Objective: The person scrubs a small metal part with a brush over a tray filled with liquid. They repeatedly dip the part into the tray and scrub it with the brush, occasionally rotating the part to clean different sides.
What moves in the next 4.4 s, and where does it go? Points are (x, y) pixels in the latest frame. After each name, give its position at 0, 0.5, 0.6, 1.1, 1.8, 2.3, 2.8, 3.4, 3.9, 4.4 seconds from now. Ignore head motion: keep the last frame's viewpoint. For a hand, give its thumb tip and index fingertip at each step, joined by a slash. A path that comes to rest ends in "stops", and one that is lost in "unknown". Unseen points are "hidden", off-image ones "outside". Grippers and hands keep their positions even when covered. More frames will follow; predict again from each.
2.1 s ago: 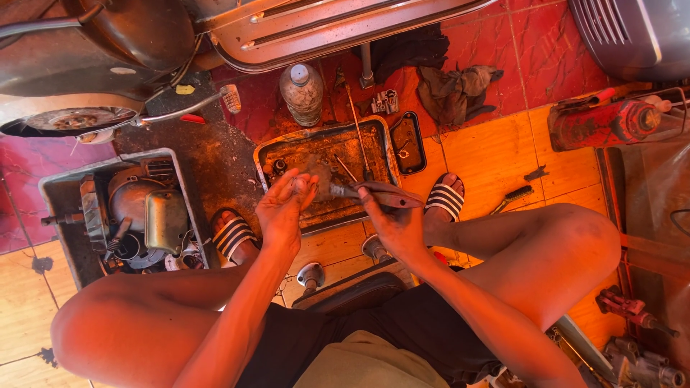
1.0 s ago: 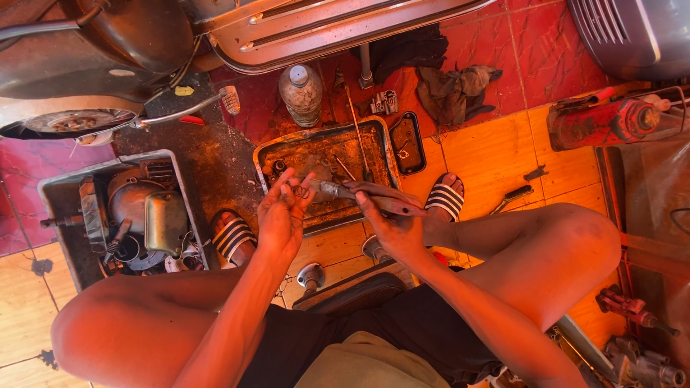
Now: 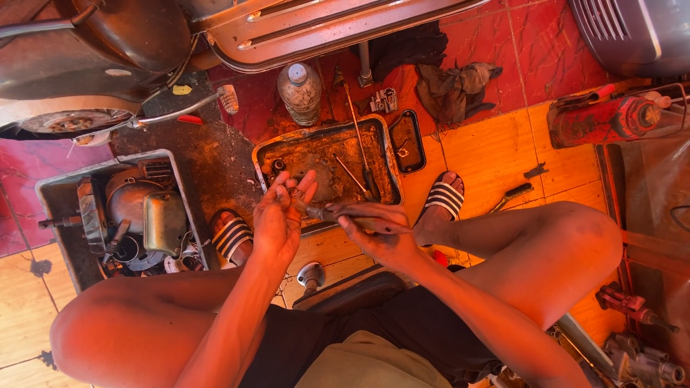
paintbrush with wooden handle: (351, 219) (369, 204) (363, 215) (354, 206) (357, 201) (365, 203) (348, 211) (353, 207) (362, 202) (360, 205)
small metal part: (287, 190) (283, 190) (285, 189) (298, 191) (298, 190) (298, 189) (301, 192) (302, 191) (302, 189) (296, 189)
left hand: (279, 186)/(289, 172) (276, 187)/(284, 174) (277, 188)/(286, 175) (293, 185)/(298, 167) (293, 185)/(293, 171) (292, 184)/(291, 180) (303, 186)/(299, 180) (300, 190)/(297, 182) (299, 190)/(297, 181) (289, 186)/(287, 176)
right hand: (336, 220)/(333, 214) (351, 201)/(347, 191) (343, 214)/(337, 207) (345, 208)/(339, 203) (351, 200)/(344, 199) (347, 201)/(342, 194) (342, 211)/(338, 197) (343, 204)/(341, 197) (350, 196)/(345, 190) (346, 201)/(344, 193)

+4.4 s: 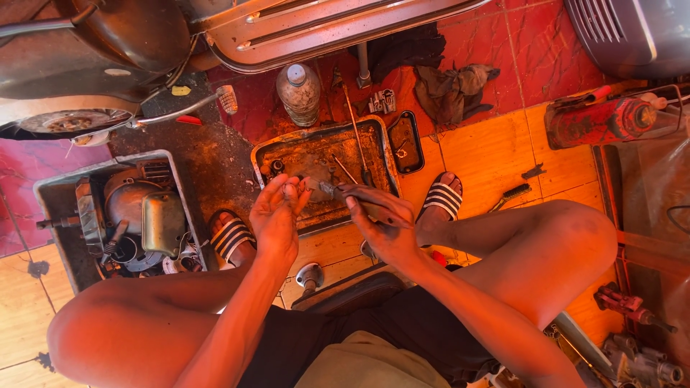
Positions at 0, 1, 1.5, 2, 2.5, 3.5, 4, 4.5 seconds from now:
paintbrush with wooden handle: (358, 204) (345, 209) (354, 201) (345, 206) (346, 210) (347, 212) (349, 210) (353, 210)
small metal part: (294, 189) (296, 185) (306, 189) (303, 185) (295, 183) (303, 191) (306, 192) (309, 193)
left hand: (288, 186)/(286, 176) (287, 183)/(295, 168) (305, 192)/(300, 177) (305, 186)/(298, 172) (287, 181)/(296, 176) (303, 190)/(299, 176) stops
right hand: (345, 200)/(342, 193) (339, 208)/(334, 201) (345, 201)/(340, 195) (341, 208)/(334, 202) stops

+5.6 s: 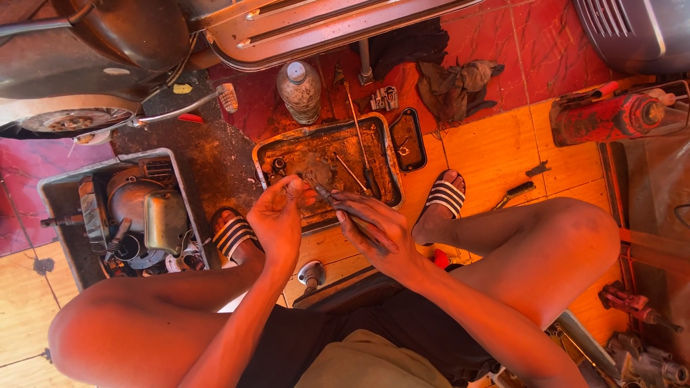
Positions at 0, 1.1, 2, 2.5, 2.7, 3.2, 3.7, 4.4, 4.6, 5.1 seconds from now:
left hand: (295, 182)/(295, 175) (299, 182)/(311, 184) (302, 188)/(308, 171) (303, 187)/(310, 168) (303, 189)/(309, 172) stops
right hand: (333, 220)/(336, 202) (337, 213)/(334, 199) (339, 211)/(337, 198) (354, 211)/(340, 190) (333, 212)/(331, 204) (334, 221)/(327, 210) (350, 220)/(338, 195) (331, 215)/(328, 202) (326, 221)/(324, 210) (336, 211)/(332, 198)

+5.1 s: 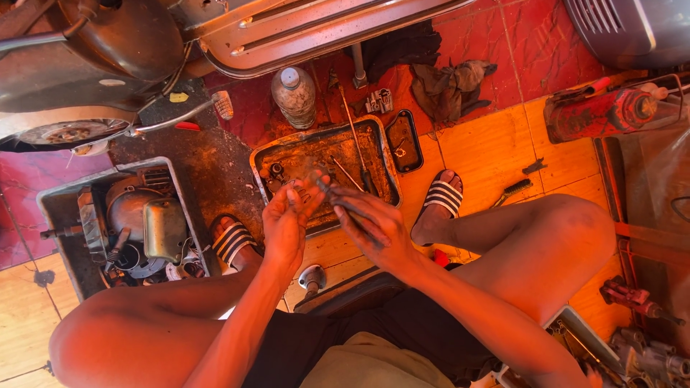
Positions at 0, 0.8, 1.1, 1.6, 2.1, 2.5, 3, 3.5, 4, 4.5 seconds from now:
paintbrush with wooden handle: (348, 208) (348, 220) (341, 229) (359, 205) (346, 212) (346, 217) (346, 219) (346, 216) (347, 213) (344, 225)
small metal part: (294, 189) (285, 188) (274, 187) (279, 187) (299, 189) (302, 188) (302, 186) (308, 191) (299, 187) (299, 187)
left hand: (292, 185)/(308, 177) (275, 185)/(298, 182) (265, 183)/(285, 180) (273, 186)/(292, 182) (296, 188)/(311, 179) (299, 188)/(311, 178) (304, 189)/(305, 172) (311, 195)/(303, 179) (295, 185)/(308, 173) (300, 188)/(302, 179)
right hand: (335, 213)/(330, 200) (337, 224)/(328, 217) (333, 231)/(324, 221) (346, 204)/(340, 193) (340, 217)/(334, 207) (339, 219)/(333, 206) (341, 221)/(335, 211) (341, 217)/(334, 208) (341, 219)/(336, 203) (334, 230)/(329, 213)

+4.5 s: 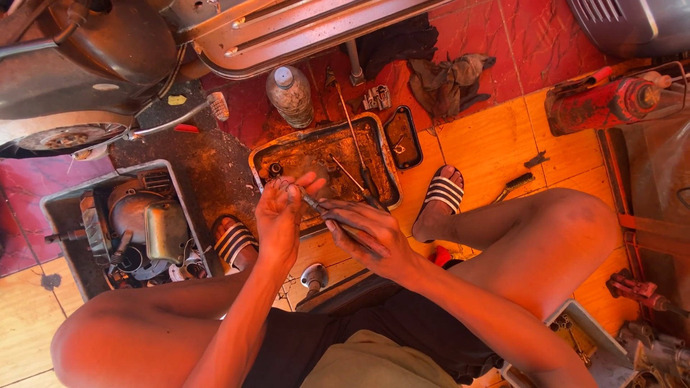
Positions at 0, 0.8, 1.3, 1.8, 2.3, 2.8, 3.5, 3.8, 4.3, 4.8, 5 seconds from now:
paintbrush with wooden handle: (335, 223) (336, 220) (337, 214) (338, 212) (343, 212) (347, 199) (366, 184) (366, 178) (352, 192) (315, 203) (317, 198)
small metal part: (293, 186) (294, 189) (299, 192) (308, 191) (312, 192) (314, 193) (311, 192) (310, 193) (279, 179) (259, 179) (259, 183)
left hand: (293, 187)/(295, 179) (293, 187)/(297, 173) (299, 192)/(300, 179) (307, 196)/(308, 184) (312, 198)/(309, 186) (313, 197)/(310, 184) (309, 194)/(313, 182) (309, 197)/(311, 183) (273, 179)/(265, 157) (253, 184)/(267, 173) (253, 187)/(263, 177)
right hand: (326, 229)/(320, 211) (329, 223)/(324, 212) (327, 213)/(324, 206) (329, 214)/(323, 204) (331, 209)/(329, 198) (334, 199)/(330, 194) (351, 178)/(347, 174) (353, 172)/(351, 171) (331, 188)/(330, 181) (313, 208)/(309, 197) (313, 205)/(316, 193)

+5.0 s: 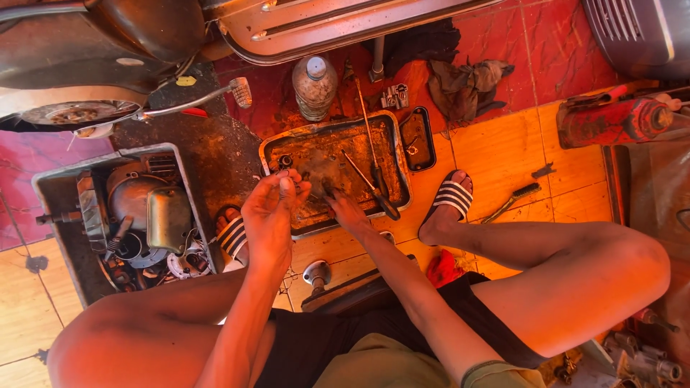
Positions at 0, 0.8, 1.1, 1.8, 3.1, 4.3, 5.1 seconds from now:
paintbrush with wooden handle: (331, 194) (357, 216) (365, 211) (378, 208) (383, 212) stops
small metal part: (287, 176) (304, 175) (312, 176) (316, 177) stops
left hand: (282, 180)/(290, 170) (303, 176)/(308, 158) (317, 178)/(323, 161) (319, 179)/(324, 165) (314, 178)/(321, 167) (315, 178)/(325, 166) (323, 179)/(318, 167)
right hand: (327, 200)/(329, 188) (351, 221)/(345, 206) (376, 232)/(351, 223) (385, 231)/(363, 218) (392, 236)/(370, 226) (378, 231)/(367, 227) (390, 231)/(371, 225)

